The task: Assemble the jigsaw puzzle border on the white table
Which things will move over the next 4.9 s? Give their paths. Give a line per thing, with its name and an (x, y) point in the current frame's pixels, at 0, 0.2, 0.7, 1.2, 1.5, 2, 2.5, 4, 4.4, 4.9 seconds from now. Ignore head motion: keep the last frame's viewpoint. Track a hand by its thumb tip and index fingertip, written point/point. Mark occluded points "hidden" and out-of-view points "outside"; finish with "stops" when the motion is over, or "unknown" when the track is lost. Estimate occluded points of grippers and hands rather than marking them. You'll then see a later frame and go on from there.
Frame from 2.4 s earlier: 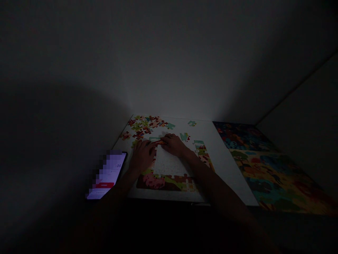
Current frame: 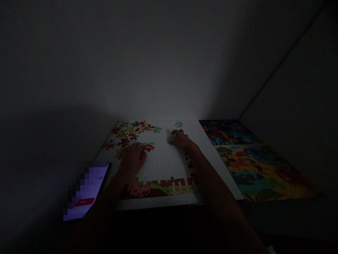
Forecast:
mint, green and red puzzle piece: (172, 138) (172, 138) (165, 142) (159, 143) (157, 144) stops
left hand: (143, 152)/(146, 148) (148, 150)/(150, 147) stops
right hand: (170, 144)/(172, 134) (170, 140)/(170, 134) (164, 139)/(165, 139) (160, 139)/(163, 139) (159, 141)/(161, 140) (159, 142)/(159, 141) (159, 143)/(158, 142) (157, 146)/(157, 143) stops

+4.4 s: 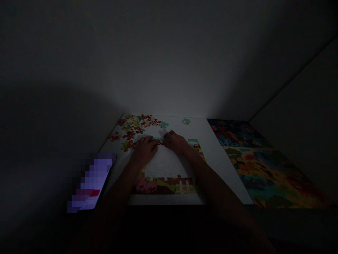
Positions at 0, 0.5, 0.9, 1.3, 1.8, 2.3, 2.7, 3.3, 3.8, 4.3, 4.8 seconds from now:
right hand: (164, 142)/(164, 138) (164, 142)/(163, 138) (164, 142)/(163, 139) (163, 142)/(163, 139) (169, 138)/(163, 137) (187, 127)/(183, 125) (197, 126)/(194, 124) (193, 129)/(190, 127) (184, 128)/(182, 127) (175, 129)/(171, 128) (189, 127)/(184, 124)

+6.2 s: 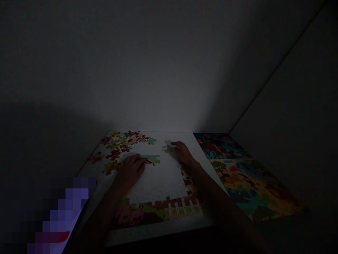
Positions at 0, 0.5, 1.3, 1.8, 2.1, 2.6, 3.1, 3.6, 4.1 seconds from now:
pale green patterned puzzle piece: (167, 149) (167, 149) (165, 151) (166, 152) (166, 153) (164, 157) (163, 158) stops
left hand: (142, 165)/(146, 161) (140, 165)/(145, 160) (154, 164)/(156, 156) (153, 164)/(156, 159) stops
right hand: (175, 149)/(169, 145) (172, 150)/(168, 146) (168, 154)/(165, 147) (169, 157)/(166, 149) (169, 157)/(166, 150) (168, 161)/(163, 152) (167, 162)/(162, 156) stops

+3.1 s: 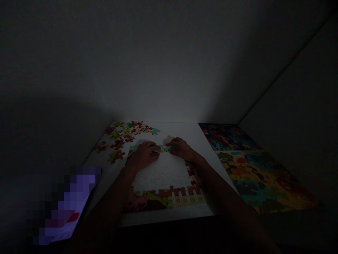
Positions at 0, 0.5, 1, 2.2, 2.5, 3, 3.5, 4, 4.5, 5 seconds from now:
right hand: (171, 152)/(166, 146) (170, 153)/(165, 147) (170, 152)/(165, 147) (169, 152)/(164, 147) (169, 152)/(164, 147) (177, 140)/(172, 139) (172, 139)/(168, 136) (155, 136)/(159, 130) (155, 135)/(159, 130) (158, 136)/(161, 130)

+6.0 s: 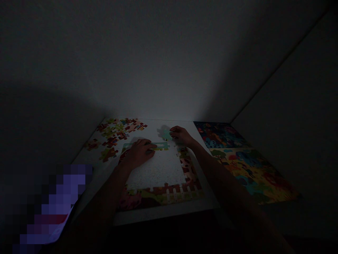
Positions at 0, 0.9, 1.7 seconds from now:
mint green puzzle piece: (167, 135) (173, 143) (172, 144)
right hand: (171, 134)/(171, 132) (176, 140)/(173, 138) (172, 145)/(171, 141)

